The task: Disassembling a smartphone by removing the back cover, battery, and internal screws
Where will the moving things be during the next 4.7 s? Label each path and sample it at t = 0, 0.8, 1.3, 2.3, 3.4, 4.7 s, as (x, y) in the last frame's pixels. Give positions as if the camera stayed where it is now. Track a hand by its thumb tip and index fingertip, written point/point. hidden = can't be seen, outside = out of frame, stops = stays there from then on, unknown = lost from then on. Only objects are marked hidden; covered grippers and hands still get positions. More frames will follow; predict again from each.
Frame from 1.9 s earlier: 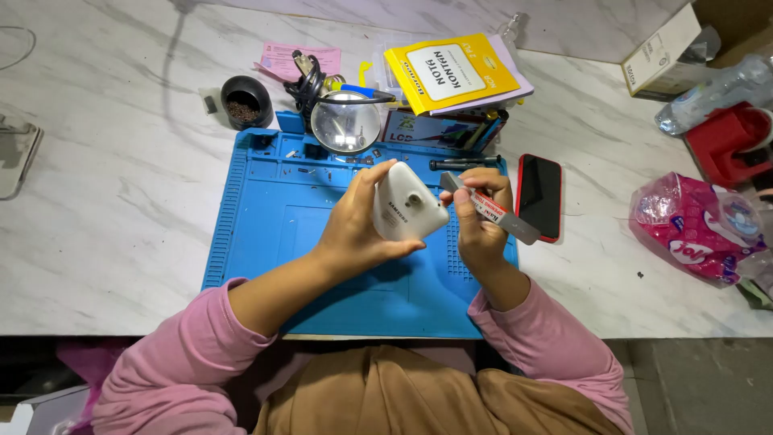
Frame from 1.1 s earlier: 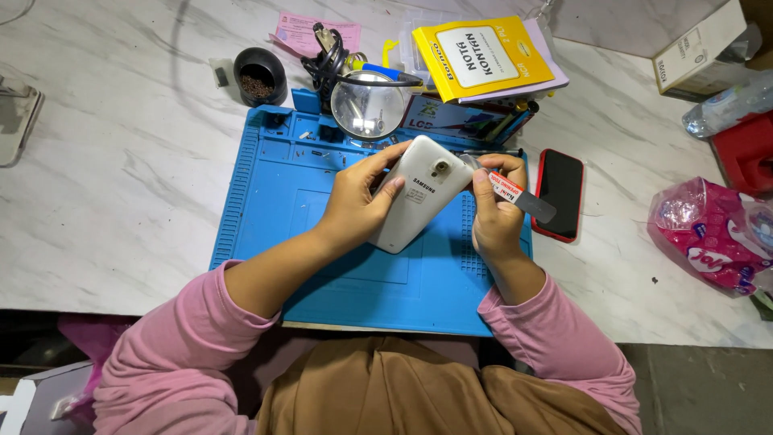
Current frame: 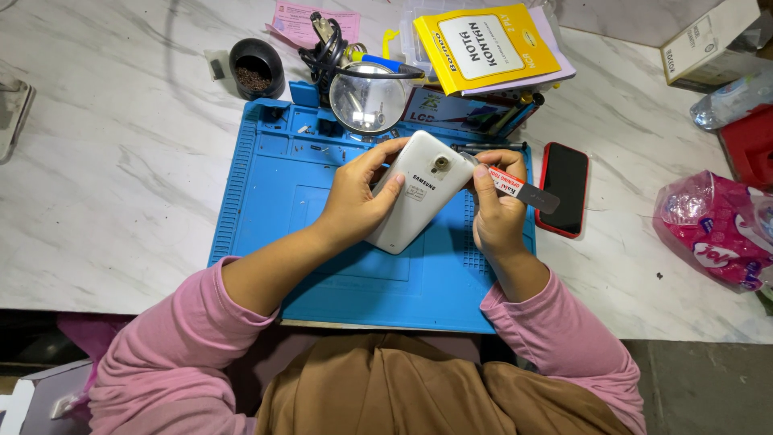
white Samsung smartphone body: (418, 192) (415, 181) (420, 209) (424, 215) (384, 189) (379, 189)
white phone back cover: (417, 193) (414, 183) (417, 211) (421, 217) (381, 190) (375, 192)
flat metal pry tool with red and white label: (511, 185) (506, 195) (506, 238) (513, 250) (467, 234) (469, 217)
left hand: (400, 172)/(409, 137) (393, 164)/(383, 132) (420, 198)/(423, 161) (421, 203)/(425, 176) (398, 168)/(346, 134) (399, 171)/(346, 137)
right hand: (482, 166)/(485, 163) (478, 177)/(479, 168) (464, 217)/(476, 212) (466, 225)/(472, 228) (422, 219)/(428, 227) (421, 225)/(426, 229)

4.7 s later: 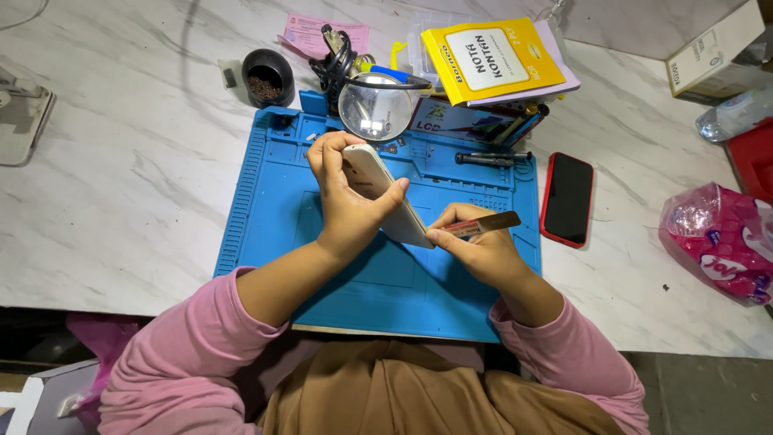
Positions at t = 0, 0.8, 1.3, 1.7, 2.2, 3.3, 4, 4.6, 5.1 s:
white Samsung smartphone body: (388, 197) (380, 185) (383, 195) (376, 186) (369, 178) (415, 181) (444, 206) (414, 171) (417, 177)
white phone back cover: (384, 199) (377, 188) (380, 198) (373, 188) (366, 180) (414, 184) (441, 210) (414, 174) (416, 179)
flat metal pry tool with red and white label: (476, 226) (480, 234) (468, 245) (470, 232) (430, 233) (530, 217) (556, 235) (545, 168) (534, 168)
left hand: (408, 180)/(357, 145) (389, 163)/(340, 135) (401, 175)/(349, 144) (386, 163)/(336, 138) (367, 147)/(326, 134) (381, 142)/(376, 148) (427, 214)/(431, 202) (404, 171)/(407, 151) (407, 175)/(411, 157)
right hand: (428, 233)/(433, 237) (436, 230)/(441, 231) (427, 237)/(431, 242) (424, 233)/(433, 236) (396, 236)/(420, 227) (463, 216)/(480, 195) (482, 225)/(491, 223) (499, 146)/(505, 150) (496, 157)/(498, 151)

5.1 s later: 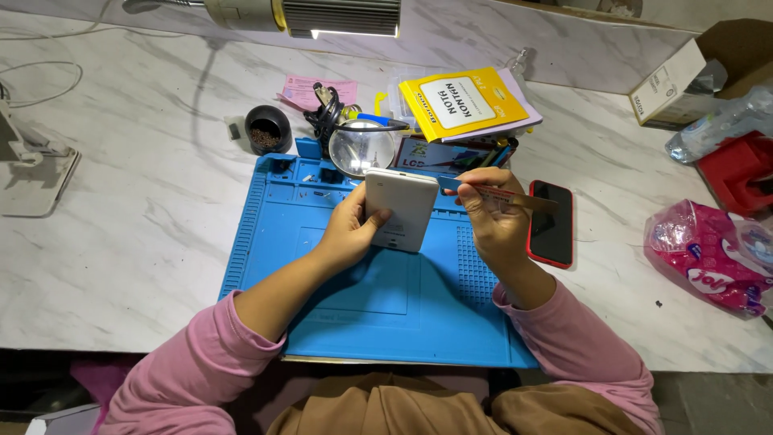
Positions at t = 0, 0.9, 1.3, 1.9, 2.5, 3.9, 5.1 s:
white Samsung smartphone body: (400, 210) (394, 208) (394, 217) (370, 226) (360, 218) (339, 191) (371, 236)
white phone back cover: (399, 213) (393, 211) (393, 221) (368, 230) (358, 222) (338, 193) (369, 240)
flat metal pry tool with red and white label: (499, 195) (467, 207) (467, 240) (455, 274) (448, 270) (443, 260) (463, 281)
left hand: (390, 209)/(393, 193) (382, 200)/(378, 195) (398, 224)/(373, 178) (411, 243)/(396, 211) (398, 230)/(380, 200) (313, 159)/(293, 155) (408, 249)/(383, 231)
right hand: (465, 187)/(467, 182) (420, 216)/(426, 212) (423, 236)/(426, 234) (411, 261)/(413, 257) (412, 259)/(415, 256) (413, 250)/(413, 248) (418, 265)/(421, 262)

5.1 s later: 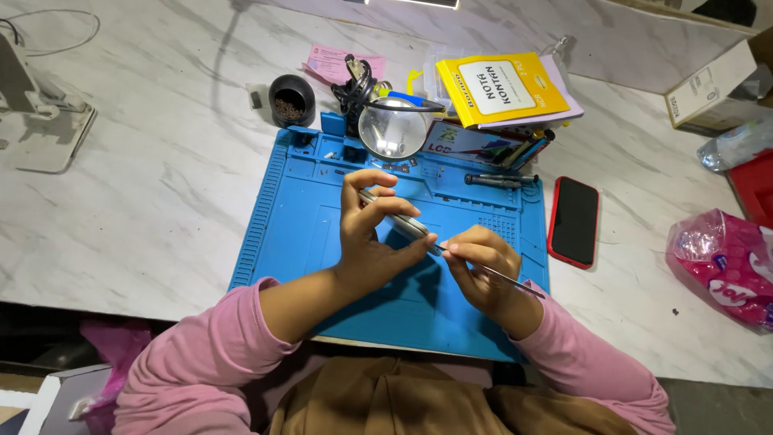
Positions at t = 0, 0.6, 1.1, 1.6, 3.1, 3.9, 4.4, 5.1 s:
white Samsung smartphone body: (401, 217) (404, 213) (401, 208) (400, 205) (396, 200) (394, 192) (388, 173) (433, 224)
white phone back cover: (399, 221) (404, 215) (400, 211) (399, 209) (392, 209) (388, 203) (371, 205) (350, 196)
flat metal pry tool with red and white label: (490, 272) (489, 268) (483, 256) (477, 246) (468, 238) (446, 263) (469, 222) (519, 198)
left hand: (439, 235)/(415, 213) (428, 219)/(403, 197) (418, 205)/(392, 187) (419, 203)/(384, 180) (397, 205)/(380, 162) (384, 186)/(363, 148) (355, 180)/(350, 125) (329, 151)/(336, 95)
right hand: (444, 251)/(448, 249) (445, 245)/(447, 242) (442, 236)/(443, 238) (442, 233)/(441, 234) (431, 232)/(430, 237) (431, 236)/(428, 240) (442, 216)/(433, 214) (495, 191)/(485, 188)

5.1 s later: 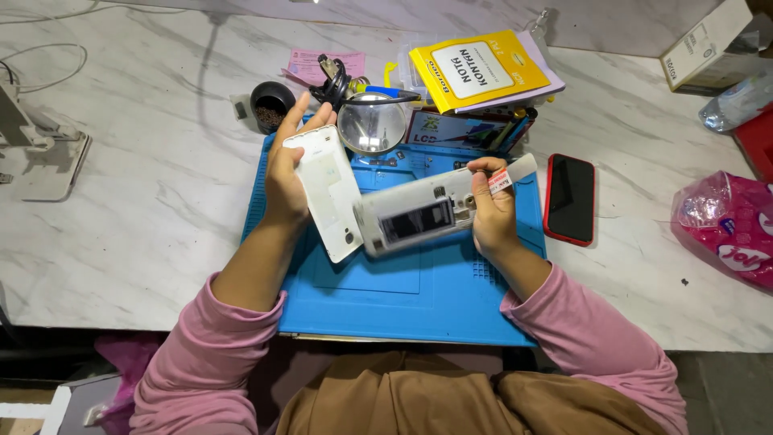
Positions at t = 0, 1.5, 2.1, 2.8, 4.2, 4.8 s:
white Samsung smartphone body: (418, 214) (406, 252) stops
white phone back cover: (326, 193) (346, 237) (345, 248) stops
flat metal pry tool with red and white label: (502, 179) (447, 179) (453, 201) hidden (442, 206) (441, 205)
left hand: (304, 151)/(306, 96) (347, 179)/(362, 170) (353, 188)/(359, 186) (379, 220)/(378, 201) stops
right hand: (478, 174)/(467, 172) (445, 185)/(440, 168) (452, 186)/(458, 192) (435, 214)/(441, 216) (429, 218)/(441, 200) (430, 218)/(443, 200)

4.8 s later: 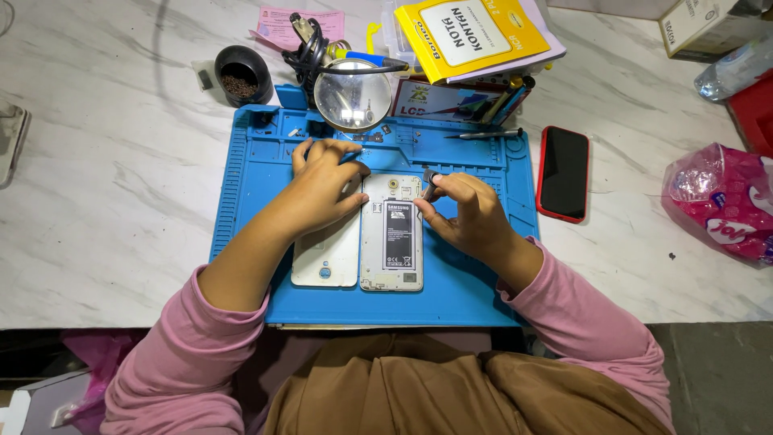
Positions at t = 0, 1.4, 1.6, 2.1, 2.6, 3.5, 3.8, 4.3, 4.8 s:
flat metal pry tool with red and white label: (431, 186) (435, 187) (436, 187) (436, 185) (435, 185) (449, 198) (450, 200) (435, 204) (439, 194)
left hand: (363, 196)/(364, 177) (370, 176)/(360, 139) (374, 192)/(383, 166) (374, 200)/(379, 178) (374, 199)/(379, 177) (384, 179)/(382, 176) (388, 183)/(383, 178) (414, 209)/(424, 198) (428, 203)/(422, 205)
right hand: (419, 199)/(433, 181) (419, 201)/(433, 184) (418, 201)/(433, 184) (418, 200)/(436, 185) (417, 199)/(436, 184) (425, 182)/(438, 171) (425, 190)/(438, 181) (408, 196)/(421, 186) (422, 201)/(432, 195)

